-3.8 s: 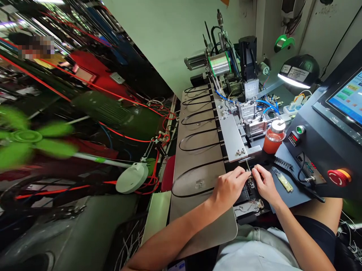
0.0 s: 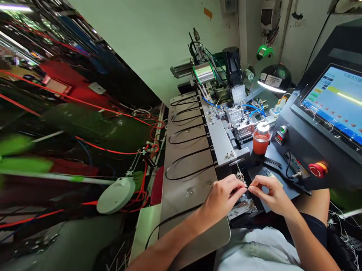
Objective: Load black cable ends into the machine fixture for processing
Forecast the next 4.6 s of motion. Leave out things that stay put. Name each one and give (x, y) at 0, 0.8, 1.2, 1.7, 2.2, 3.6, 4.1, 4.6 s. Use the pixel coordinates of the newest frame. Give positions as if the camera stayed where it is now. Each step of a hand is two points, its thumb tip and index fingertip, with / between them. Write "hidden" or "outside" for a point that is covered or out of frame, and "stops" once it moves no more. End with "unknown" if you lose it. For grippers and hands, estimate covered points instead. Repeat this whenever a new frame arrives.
black cable: (154, 230) (148, 240) (148, 240) (150, 240) (155, 232) hidden hidden (122, 191)
left hand: (244, 187)/(245, 191) (236, 176)/(236, 184) (235, 176)/(237, 183) (236, 176)/(237, 183) (237, 182)/(241, 178) unknown
right hand: (248, 187)/(250, 195) (254, 176)/(256, 185) (252, 176)/(253, 183) (242, 172)/(247, 181) (243, 172)/(246, 180) (261, 184)/(256, 186) (254, 181)/(251, 187) (255, 184)/(252, 190)

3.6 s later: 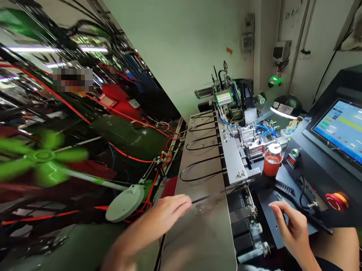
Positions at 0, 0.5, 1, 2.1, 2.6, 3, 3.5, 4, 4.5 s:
black cable: hidden hidden (155, 197) (186, 220) (180, 216) stops
right hand: (275, 209)/(270, 210) (268, 205)/(264, 211) (268, 208)/(264, 214) (264, 206)/(261, 211) (271, 198)/(270, 205) (269, 195)/(268, 202) (265, 194)/(263, 199) (265, 195)/(263, 200) (254, 193)/(258, 203)

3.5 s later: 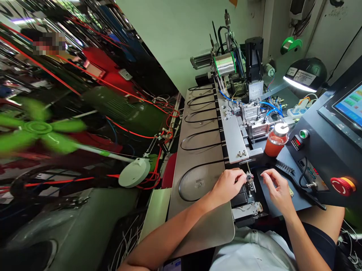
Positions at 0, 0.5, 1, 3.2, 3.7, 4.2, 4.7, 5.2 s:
black cable: (179, 190) (179, 189) (178, 189) (171, 190) (179, 165) stops
black cable: hidden hidden hidden hidden hidden hidden (163, 203) (158, 210)
left hand: (244, 176)/(245, 186) (244, 175)/(244, 186) (246, 176)/(246, 180) (225, 180)/(225, 180) (171, 190)/(166, 190) (155, 173)/(162, 172) (254, 186)/(253, 191) (258, 184)/(256, 192)
right hand: (264, 175)/(261, 179) (264, 176)/(262, 180) (254, 173)/(256, 182) (278, 190)/(276, 183) unknown

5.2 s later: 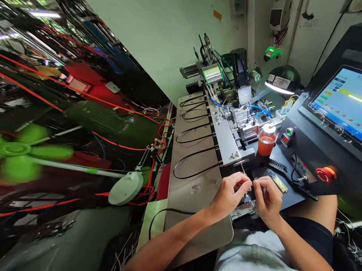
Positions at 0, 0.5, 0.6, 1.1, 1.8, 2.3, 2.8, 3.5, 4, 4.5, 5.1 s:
black cable: (154, 217) (146, 217) (147, 219) (149, 221) (160, 213) (153, 217) (154, 214) (154, 251) (138, 219) (122, 186) (176, 195)
left hand: (251, 182)/(250, 190) (240, 176)/(242, 184) (240, 177)/(242, 185) (241, 176)/(241, 184) (240, 180)/(245, 178) (239, 182)/(244, 179) (237, 181)/(235, 183) (210, 184)/(212, 187) unknown
right hand: (255, 185)/(253, 190) (258, 178)/(258, 185) (261, 177)/(261, 184) (259, 175)/(259, 182) (247, 171)/(251, 181) (251, 172)/(252, 180) (255, 181)/(249, 181) (269, 185)/(265, 182) (262, 184)/(257, 187) (264, 186)/(259, 189) (254, 185)/(253, 191)

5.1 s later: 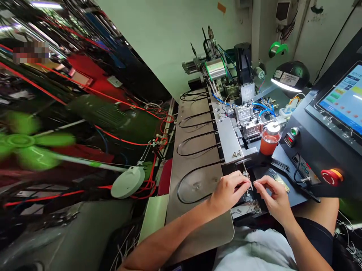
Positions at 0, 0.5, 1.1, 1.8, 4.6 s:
black cable: (178, 193) (182, 194) (175, 195) (175, 195) (175, 169)
left hand: (248, 182)/(250, 187) (252, 183)/(252, 192) (241, 175)/(242, 186) (241, 175)/(240, 185) (150, 176)/(157, 175)
right hand: (256, 184)/(255, 190) (256, 183)/(255, 190) (266, 174)/(264, 178) (254, 173)/(255, 182) (268, 185)/(267, 182)

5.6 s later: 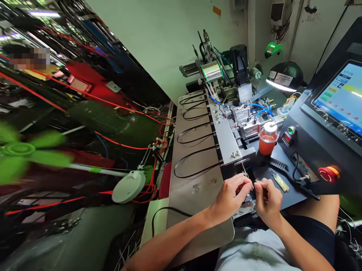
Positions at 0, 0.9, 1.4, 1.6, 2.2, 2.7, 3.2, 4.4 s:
black cable: (156, 213) (149, 222) (150, 222) (161, 213) (158, 213) (157, 214) (156, 215) (158, 233)
left hand: (251, 184)/(251, 194) (241, 176)/(242, 184) (241, 176)/(242, 181) (240, 179)/(245, 178) (238, 181)/(238, 181) (238, 180)/(238, 182) (238, 180)/(238, 182) (207, 179)/(208, 184)
right hand: (256, 186)/(255, 191) (261, 175)/(263, 185) (248, 172)/(252, 181) (248, 171)/(252, 180) (253, 178)/(246, 176) (257, 179)/(251, 181) (255, 179)/(249, 179) (270, 184)/(266, 181)

